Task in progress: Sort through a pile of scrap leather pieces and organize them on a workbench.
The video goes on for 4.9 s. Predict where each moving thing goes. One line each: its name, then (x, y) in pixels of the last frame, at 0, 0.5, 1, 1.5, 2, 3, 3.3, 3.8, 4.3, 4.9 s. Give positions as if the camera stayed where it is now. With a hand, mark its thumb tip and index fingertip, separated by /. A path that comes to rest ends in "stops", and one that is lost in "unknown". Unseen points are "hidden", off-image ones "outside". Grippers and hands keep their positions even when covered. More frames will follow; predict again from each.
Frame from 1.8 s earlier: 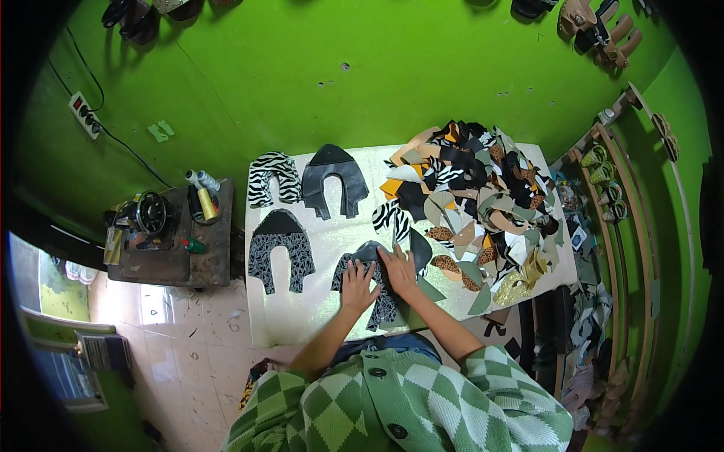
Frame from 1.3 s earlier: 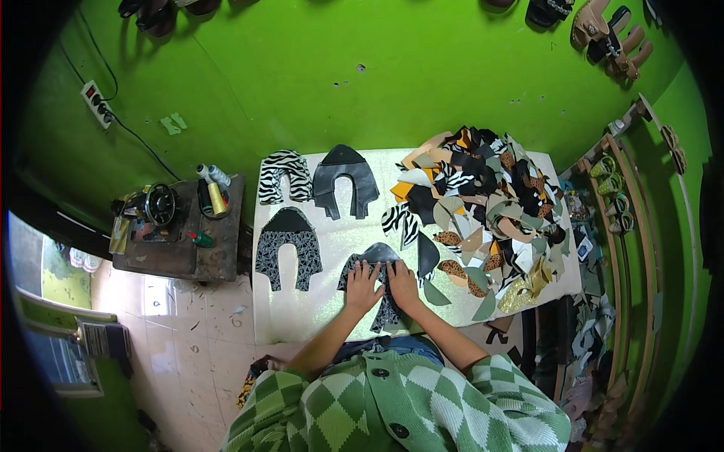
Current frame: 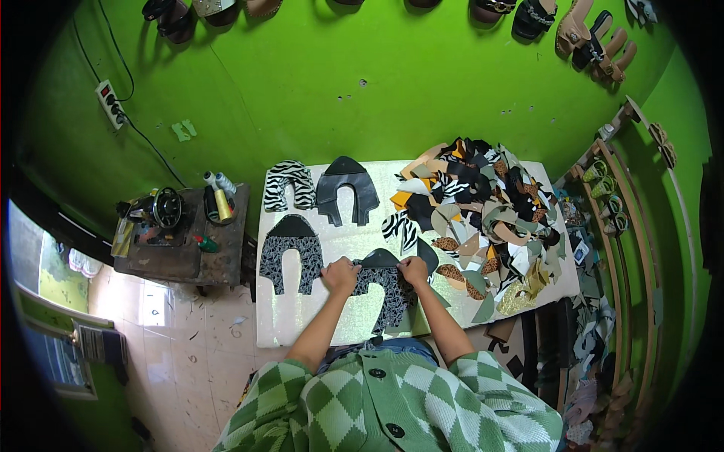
grey patterned U-shaped shoe upper: (378, 278) (381, 278) (347, 263) (295, 251) (296, 248) stops
black leather toe cap: (380, 258) (381, 259) (342, 243) (291, 230) stops
black leather toe cap: (429, 253) (429, 253) (429, 253) (429, 253) (429, 253) (429, 253) (424, 255) (427, 256) (382, 258) (376, 255)
left hand: (359, 268)/(351, 269) (361, 269)/(355, 269) (322, 256)/(316, 255) (272, 243)/(267, 242) (275, 241)/(270, 239) (269, 252)/(261, 243) (322, 277)/(317, 267) (362, 289)/(348, 268) (357, 284)/(345, 267) (351, 259)/(348, 258)
right hand: (397, 266)/(404, 265) (401, 268)/(405, 266) (368, 253)/(371, 252) (315, 243)/(318, 240) (318, 236)/(320, 235) (354, 253)/(354, 245) (429, 266)/(434, 258) (425, 268)/(440, 260) (395, 261)/(396, 255) (389, 258)/(388, 248)

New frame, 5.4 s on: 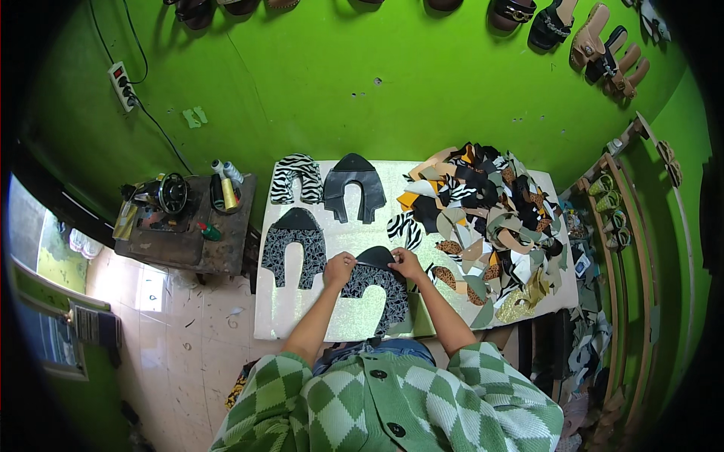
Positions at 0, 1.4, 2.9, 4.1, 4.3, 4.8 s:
left hand: (355, 262)/(352, 261) (361, 272)/(366, 263) (377, 285)/(376, 270) (351, 265)/(347, 259) stops
right hand: (389, 267)/(391, 255) (396, 273)/(394, 265) (384, 283)/(384, 280) (404, 269)/(406, 263) (399, 271)/(405, 271) (399, 270)/(399, 270)

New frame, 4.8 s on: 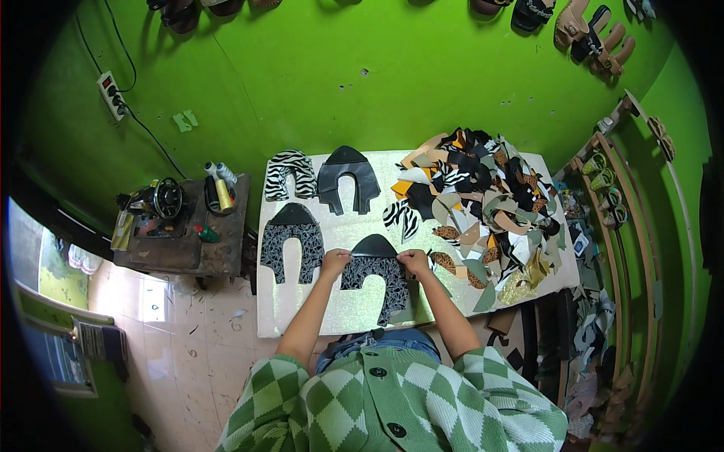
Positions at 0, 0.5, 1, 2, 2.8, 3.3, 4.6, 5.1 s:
grey patterned U-shaped shoe upper: (374, 268) (374, 267) (374, 268) (373, 269) (319, 245) (294, 234) stops
black leather toe cap: (373, 245) (374, 243) (374, 244) (371, 246) (317, 223) (292, 214) stops
left hand: (352, 259)/(350, 254) (359, 253)/(356, 254) (363, 254)/(357, 248) (366, 258)/(359, 250) (302, 234)/(296, 225) (277, 225)/(267, 220) (360, 285)/(358, 271) (355, 287)/(348, 274)
right hand: (399, 258)/(398, 259) (397, 257)/(398, 256) (389, 257)/(396, 261) (380, 260)/(388, 258) (339, 234)/(340, 239) (317, 225)/(319, 224) (391, 294)/(392, 277) (424, 295)/(426, 286)

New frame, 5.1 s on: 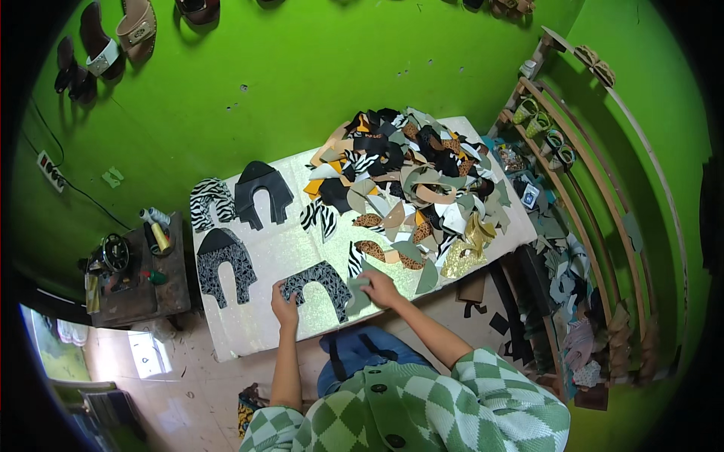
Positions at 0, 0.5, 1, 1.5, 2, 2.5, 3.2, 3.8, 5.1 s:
grey patterned U-shaped shoe upper: (319, 277) (329, 268) (326, 266) (346, 261) (344, 262) (337, 265) (337, 265) (323, 245) (326, 236)
curved olive green leather piece: (359, 294) (408, 244) (405, 246) (405, 246) (405, 246) hidden hidden hidden hidden
left hand: (294, 296)/(283, 284) (307, 288)/(289, 273) (348, 296)/(331, 284) (367, 293)/(349, 280) (368, 297)/(351, 283) (374, 298)/(356, 284) (374, 306)/(356, 293) (358, 272)/(341, 258) (416, 202)/(420, 195)
right hand: (362, 288)/(362, 278) (418, 256)/(426, 236) (471, 214)/(487, 199) (452, 230)/(449, 223) (461, 209)/(463, 194) (377, 156)/(376, 125) (389, 167)/(377, 146) (428, 163)/(425, 163) (487, 123)/(486, 117)

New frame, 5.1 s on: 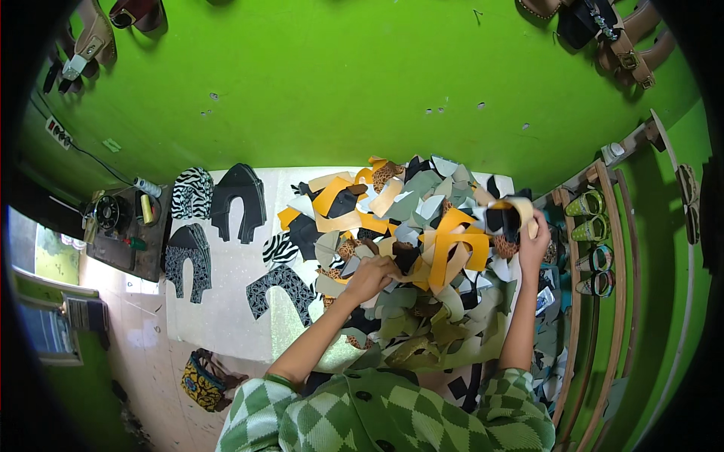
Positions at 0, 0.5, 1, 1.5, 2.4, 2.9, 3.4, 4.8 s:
grey patterned U-shaped shoe upper: (279, 279) (279, 279) (279, 279) (279, 279) (279, 279) (279, 279) (279, 279) (285, 244)
small zebra print scrap: (313, 305) (313, 305) (313, 305) (313, 305) (313, 305) (313, 305) (287, 319) hidden
bunch of mixed leather scraps: (416, 243) (415, 236) (405, 238) (401, 245) (410, 258) (400, 260) (401, 253) (411, 259)
left hand: (391, 280)/(398, 275) (386, 305)/(390, 303) (375, 321)/(378, 317) (364, 310)/(356, 291) (329, 296)/(317, 270) (286, 327)/(268, 310) (291, 327)/(280, 322) (301, 259)/(279, 245)
right hand: (523, 221)/(527, 213) (483, 180)/(487, 170) (390, 247)/(390, 216) (389, 300)/(381, 287) (485, 279)/(481, 270) (406, 336)/(402, 314) (428, 345)/(422, 339) (411, 244)/(407, 238)

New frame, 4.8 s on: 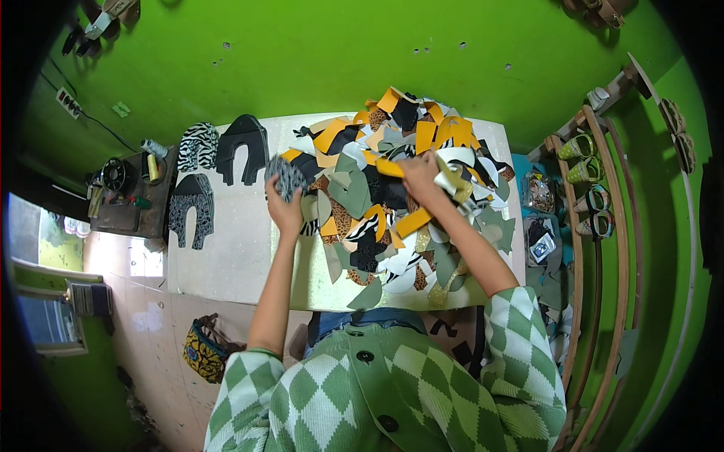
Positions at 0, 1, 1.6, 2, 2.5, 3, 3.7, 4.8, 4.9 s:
grey patterned U-shaped shoe upper: (284, 176) (360, 141) stops
yellow U-shaped leather piece: (391, 169) (434, 155) (384, 213) (419, 229) (395, 182) (417, 174) stops
olive green leather piece with beige backing: hidden hidden (362, 172) (362, 172) (357, 167) (354, 161) (347, 207) (320, 242) (325, 242)
left hand: (299, 191)/(278, 177) (327, 201)/(309, 185) (305, 234)/(302, 227) (341, 216)/(339, 209) (357, 202)/(342, 193) (329, 196)/(323, 194) (337, 217)/(343, 192) (329, 240)/(334, 236) (334, 239)/(338, 237)
right hand: (405, 175)/(400, 168) (445, 111)/(456, 98) (385, 210)/(379, 199) (416, 204)/(411, 183) (415, 142)/(440, 114) (386, 170)/(387, 158) (357, 188)/(333, 168) (342, 237)/(337, 201) (345, 255)/(332, 233)

